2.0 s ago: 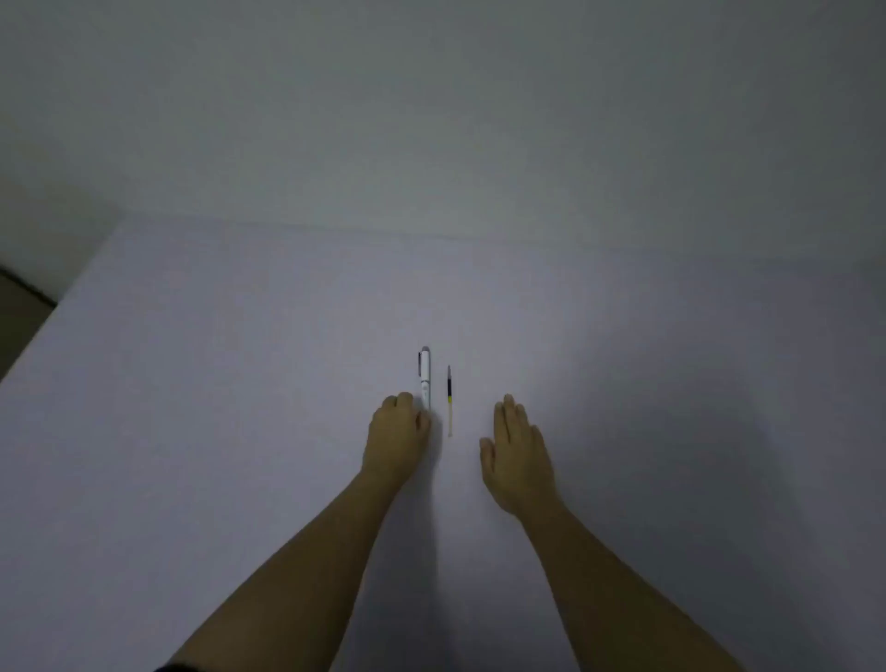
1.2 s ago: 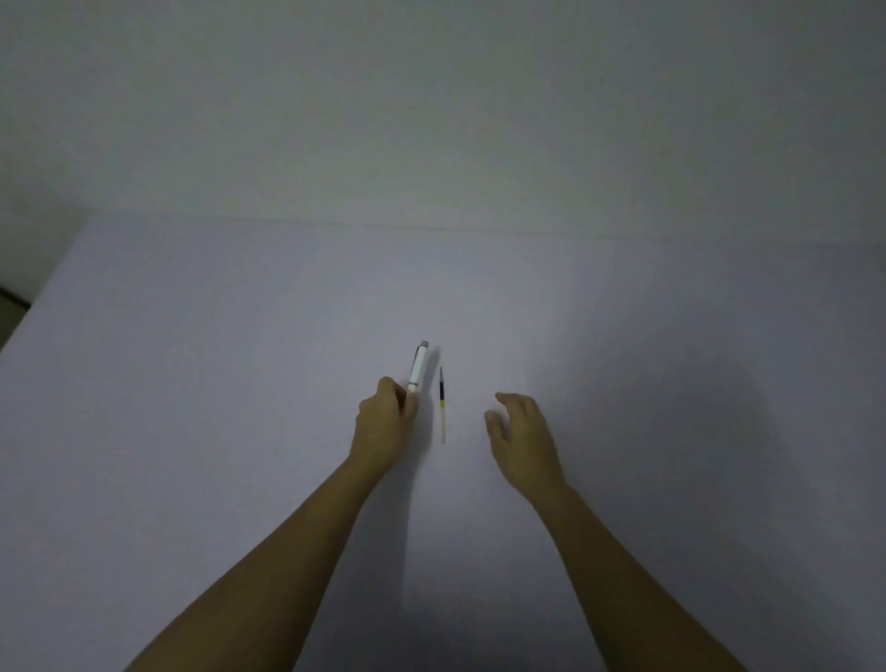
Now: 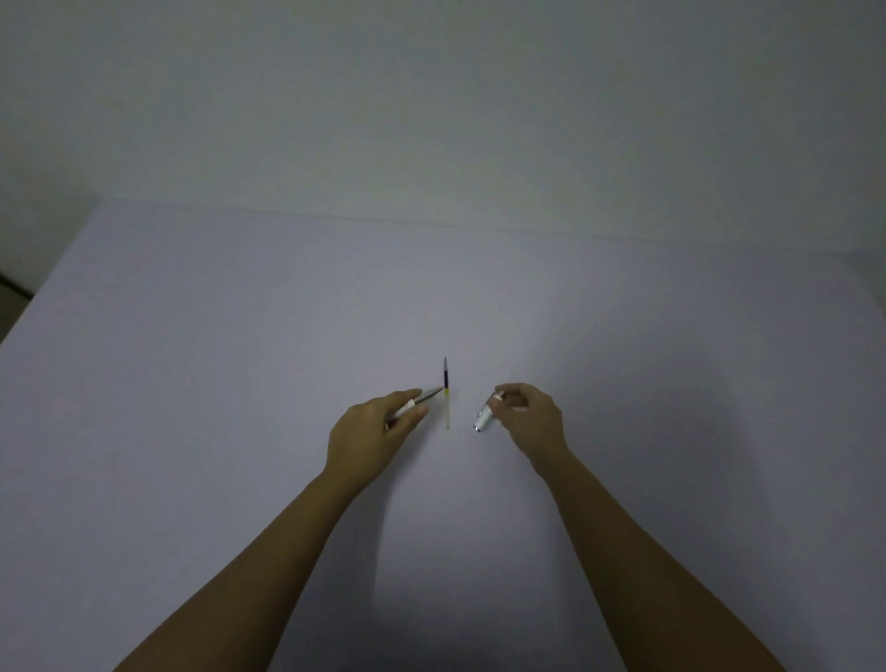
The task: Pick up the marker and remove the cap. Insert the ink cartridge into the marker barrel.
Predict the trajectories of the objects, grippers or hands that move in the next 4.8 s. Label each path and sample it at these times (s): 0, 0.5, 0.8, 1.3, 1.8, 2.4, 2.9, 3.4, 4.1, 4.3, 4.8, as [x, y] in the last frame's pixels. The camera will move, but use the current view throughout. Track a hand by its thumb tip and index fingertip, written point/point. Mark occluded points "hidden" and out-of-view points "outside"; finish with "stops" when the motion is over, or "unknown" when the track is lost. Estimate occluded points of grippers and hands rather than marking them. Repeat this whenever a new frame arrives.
white marker barrel: [400, 412] [412, 394] [404, 391] [445, 403] [448, 404] [453, 405] [449, 401] [454, 420] [456, 416] stops
metallic marker tip section: [429, 395] [439, 380] [430, 374] [450, 388] [475, 405] [492, 404] [497, 393] [495, 415] [502, 411] [514, 407] [512, 402]
left hand: [424, 399]/[420, 382] [424, 382]/[428, 376] [413, 385]/[415, 397] [449, 405]/[444, 399] [453, 408]/[446, 405] [456, 406]/[440, 412] [440, 402]/[440, 419] [438, 412]/[437, 437] [442, 410]/[444, 439] [443, 407]/[446, 436] [442, 404]/[453, 441]
right hand: [495, 399]/[497, 391] [509, 402]/[515, 393] [510, 392]/[518, 382] [462, 398]/[467, 409] [482, 397]/[476, 400] [487, 408]/[484, 399] [491, 395]/[481, 382] [502, 402]/[501, 406] [497, 391]/[500, 403] [498, 406]/[499, 390] [502, 399]/[499, 382]

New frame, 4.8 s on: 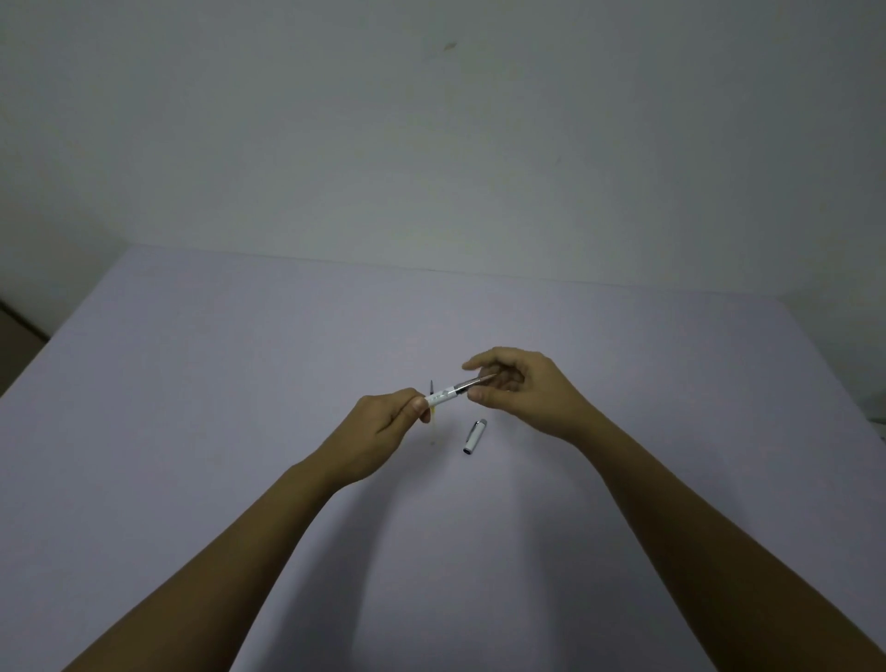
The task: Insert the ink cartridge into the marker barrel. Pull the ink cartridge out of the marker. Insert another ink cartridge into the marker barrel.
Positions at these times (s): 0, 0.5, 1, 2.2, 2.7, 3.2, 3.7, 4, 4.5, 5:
white marker barrel: [433, 399] [434, 398] [437, 393] [418, 404] [412, 394] [413, 396] [414, 418] [395, 399] [394, 380] [390, 378]
metallic marker tip section: [473, 382] [470, 384] [479, 365] [494, 444] [487, 446] [483, 435] stops
white ink cartridge: hidden hidden hidden [435, 372] [427, 362] [426, 363] [430, 371] [448, 385] [450, 404] [452, 404]
left hand: [422, 394]/[431, 424] [423, 394]/[430, 419] [427, 393]/[439, 401] [420, 413]/[418, 414] [417, 400]/[406, 412] [414, 403]/[404, 413] [412, 425]/[397, 440] [396, 407]/[375, 428] [396, 385]/[379, 405] [392, 383]/[378, 400]
right hand: [468, 389]/[466, 375] [473, 374]/[475, 385] [482, 367]/[479, 358] [494, 434]/[502, 434] [486, 435]/[494, 437] [491, 412]/[494, 411] [443, 353]/[441, 349] [454, 362]/[458, 363] [452, 385]/[459, 387] [429, 392]/[442, 389]

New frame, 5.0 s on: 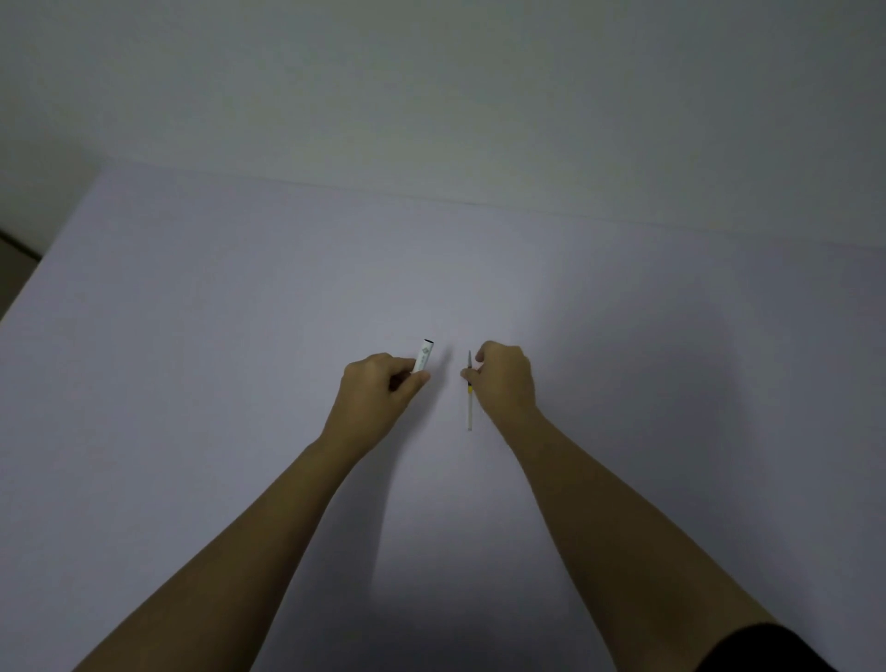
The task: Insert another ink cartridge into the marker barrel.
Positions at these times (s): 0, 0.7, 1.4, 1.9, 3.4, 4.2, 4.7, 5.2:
white marker barrel: [422, 360] [433, 370] [452, 371] [456, 359] [464, 394] [471, 388] [474, 388] [470, 382]
metallic marker tip section: [536, 435] [536, 435] [536, 435] [536, 435] [545, 347] [513, 371] [518, 386] [516, 381]
clear ink cartridge with black and yellow bands: [469, 391] [494, 320] [494, 332] [479, 334] [491, 375] hidden hidden hidden
left hand: [426, 368]/[407, 386] [431, 377]/[420, 388] [450, 373]/[442, 389] [453, 364]/[437, 379] [461, 396]/[461, 399] [465, 392]/[468, 390] [464, 390]/[471, 394] [462, 381]/[453, 397]
right hand: [468, 368]/[482, 363] [508, 301]/[510, 298] [510, 312]/[511, 307] [512, 344]/[506, 347] [546, 344]/[544, 334] [507, 367]/[508, 350] [508, 363]/[514, 384] [514, 363]/[510, 369]

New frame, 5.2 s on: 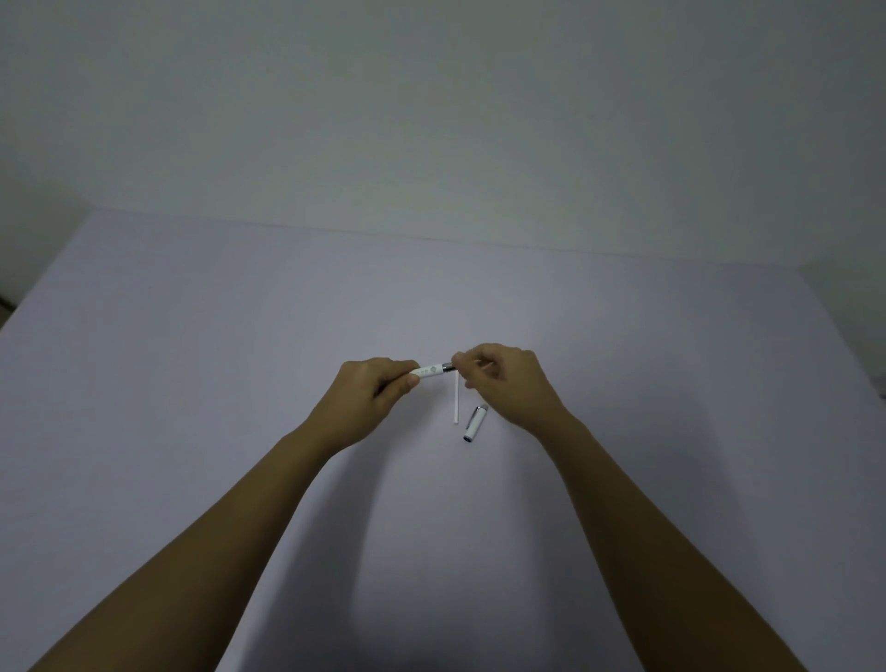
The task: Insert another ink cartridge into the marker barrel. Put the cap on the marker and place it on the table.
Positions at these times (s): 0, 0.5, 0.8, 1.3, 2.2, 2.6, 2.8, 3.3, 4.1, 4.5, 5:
white marker cap with clip: [475, 423] [475, 423] [475, 423] [475, 423] [475, 423] [475, 423] [475, 423] [475, 423] [495, 343] [485, 346] [464, 361]
left hand: [414, 372]/[409, 388] [416, 373]/[411, 389] [412, 374]/[409, 390] [416, 377]/[413, 392] [422, 381]/[420, 395] [419, 380]/[426, 384] [416, 379]/[421, 384] [402, 380]/[403, 399] [404, 387]/[400, 400] [405, 384]/[402, 397] [415, 384]/[410, 396]
right hand: [457, 355]/[456, 362] [460, 361]/[459, 371] [457, 366]/[458, 370] [460, 367]/[461, 370] [465, 366]/[469, 379] [462, 368]/[465, 368] [461, 369]/[459, 370] [474, 403]/[491, 403] [499, 338]/[508, 329] [490, 342]/[493, 325] [468, 356]/[469, 340]

